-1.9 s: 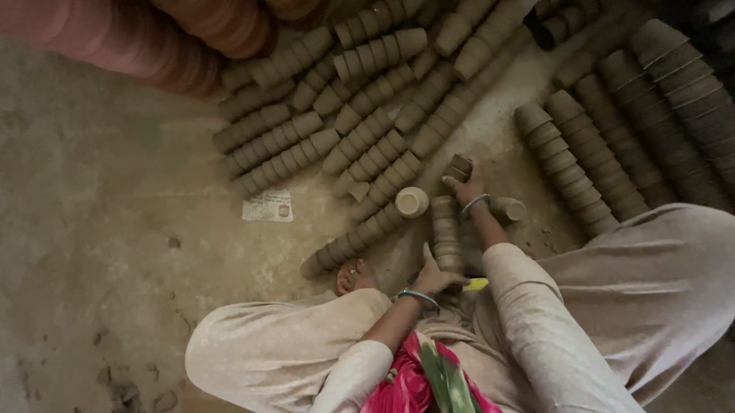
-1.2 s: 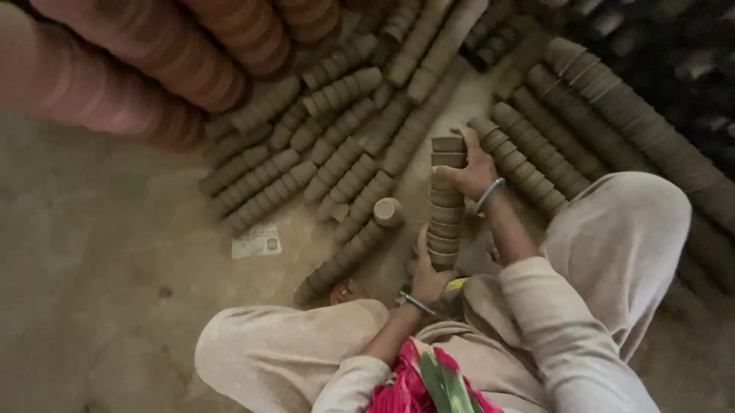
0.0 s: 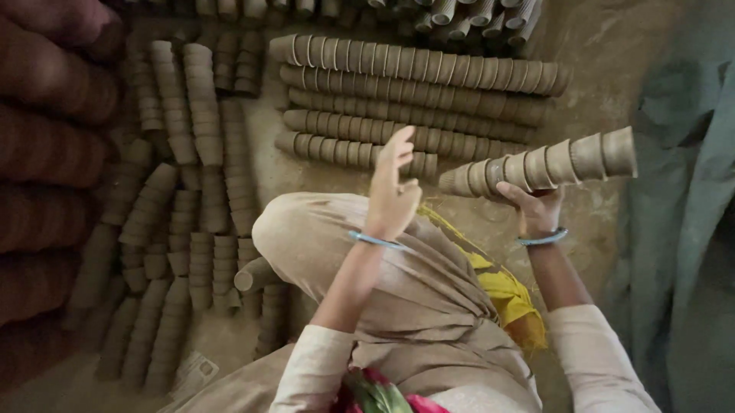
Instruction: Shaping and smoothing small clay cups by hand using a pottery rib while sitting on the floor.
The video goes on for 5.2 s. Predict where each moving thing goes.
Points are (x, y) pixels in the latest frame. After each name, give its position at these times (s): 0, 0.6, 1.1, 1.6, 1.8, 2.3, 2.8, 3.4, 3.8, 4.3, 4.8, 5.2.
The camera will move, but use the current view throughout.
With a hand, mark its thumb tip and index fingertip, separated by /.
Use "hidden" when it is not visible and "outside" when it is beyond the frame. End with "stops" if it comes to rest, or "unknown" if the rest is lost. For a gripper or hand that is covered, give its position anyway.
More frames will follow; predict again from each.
long stack of nested clay cups: (540, 168) (507, 176) (499, 163) (493, 160) (488, 158) stops
few nested clay cups: (614, 154) (558, 187) (542, 172) (535, 169) (527, 166) stops
left hand: (412, 189)/(410, 131) (345, 182)/(348, 150) (351, 185)/(355, 156) (359, 177)/(365, 153) (357, 179)/(363, 155) (251, 261)/(252, 250) (344, 271)/(337, 262) (321, 261)/(318, 257) (329, 265)/(324, 257) (304, 256)/(297, 249) (289, 267)/(297, 252) (268, 278)/(272, 271)
right hand: (498, 190)/(524, 159) (495, 172)/(502, 173) (487, 161)/(504, 180) (488, 152)/(493, 170) (468, 170)/(468, 175) (424, 192)/(422, 185) (371, 227)/(366, 220) (448, 265)/(440, 257) (387, 271)/(381, 264) (327, 274)/(323, 268) (294, 281)/(284, 272) (284, 298)/(279, 277)

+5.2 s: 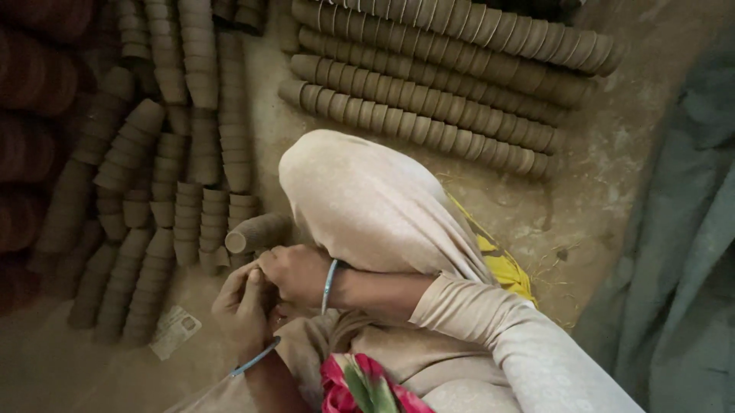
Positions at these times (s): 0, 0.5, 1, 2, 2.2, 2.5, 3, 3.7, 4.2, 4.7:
left hand: (254, 271)/(259, 262) (224, 272)/(235, 269) (245, 255)/(257, 256) (243, 263)/(253, 265) (244, 264)/(254, 265) (245, 262)/(256, 263) (249, 262)/(258, 262) (256, 259)/(262, 257) stops
right hand: (271, 293)/(267, 269) (269, 284)/(271, 266) (509, 206)/(510, 205) (521, 196)/(518, 195) (518, 196)/(519, 194) (529, 198)/(522, 198) (500, 209)/(522, 193) (488, 196)/(516, 183) (482, 173)/(482, 173) (469, 192)/(480, 173)

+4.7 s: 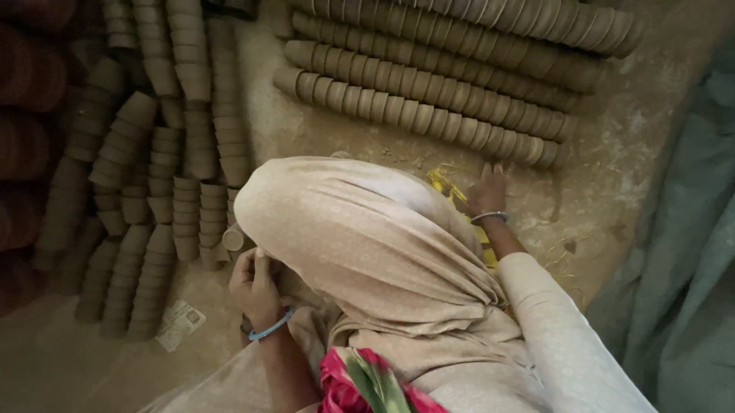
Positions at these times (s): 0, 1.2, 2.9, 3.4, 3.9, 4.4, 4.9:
short stack of nested clay cups: (235, 237) (235, 237) (235, 237) (250, 240) (268, 227) (239, 189) (309, 37)
left hand: (258, 250)/(266, 249) (266, 251)/(272, 250) (268, 240)/(258, 233) (278, 251)/(243, 240) (273, 269)/(253, 244) (224, 236)/(171, 222) (109, 335)/(91, 320)
right hand: (476, 183)/(487, 163) (451, 177)/(474, 150) (284, 168)/(279, 136) (283, 202)/(293, 191) (270, 214)/(279, 202) (257, 158)/(274, 142) (308, 15)/(324, 25)

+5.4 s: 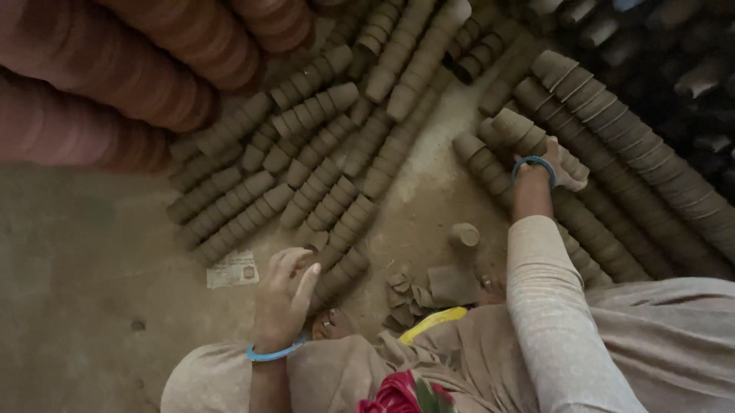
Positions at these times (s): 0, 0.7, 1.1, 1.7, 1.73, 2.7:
short stack of nested clay cups: (540, 148) (533, 139) (535, 135) hidden hidden (529, 137)
small stack of dark clay cups: hidden hidden hidden (501, 49) (503, 43) (454, 65)
left hand: (316, 268)/(307, 251) (321, 261)/(312, 246) (331, 277)/(321, 259) (344, 284)/(334, 265) (343, 283)/(334, 264) (345, 288)/(340, 267)
right hand: (549, 143)/(572, 181) (539, 164)/(568, 178) (493, 132)/(519, 119) (493, 52)/(503, 44) (494, 52)/(503, 44) (442, 80)/(461, 65)

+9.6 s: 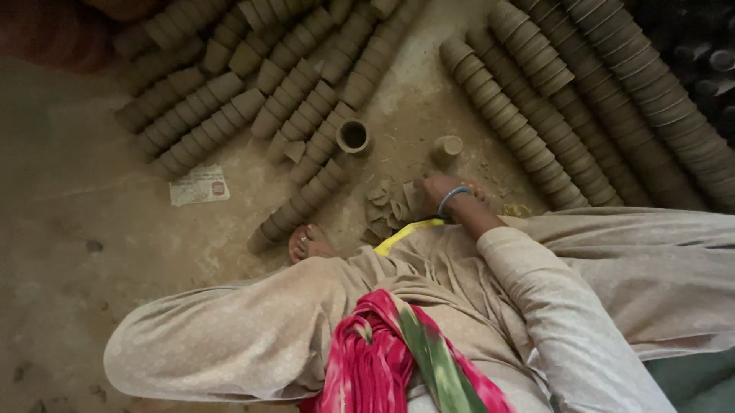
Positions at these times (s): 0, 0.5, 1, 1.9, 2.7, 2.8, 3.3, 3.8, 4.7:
small stack of dark clay cups: (353, 137) (353, 137) (353, 137) (350, 139) (349, 153) stops
grey sanding sheet: (418, 200) (419, 201) (423, 200) (407, 173) (346, 218) (340, 223) (339, 215) (345, 222) (362, 205)
single clay cup: hidden hidden hidden (346, 137) hidden hidden hidden (352, 220) (364, 216)
right hand: (428, 192)/(431, 191) (429, 200)/(424, 192) (434, 208)/(427, 194) (428, 162)/(425, 155) (344, 246)/(323, 196) (347, 259)/(311, 205) (353, 245)/(325, 188) (354, 254)/(338, 205) (354, 225)/(345, 172)

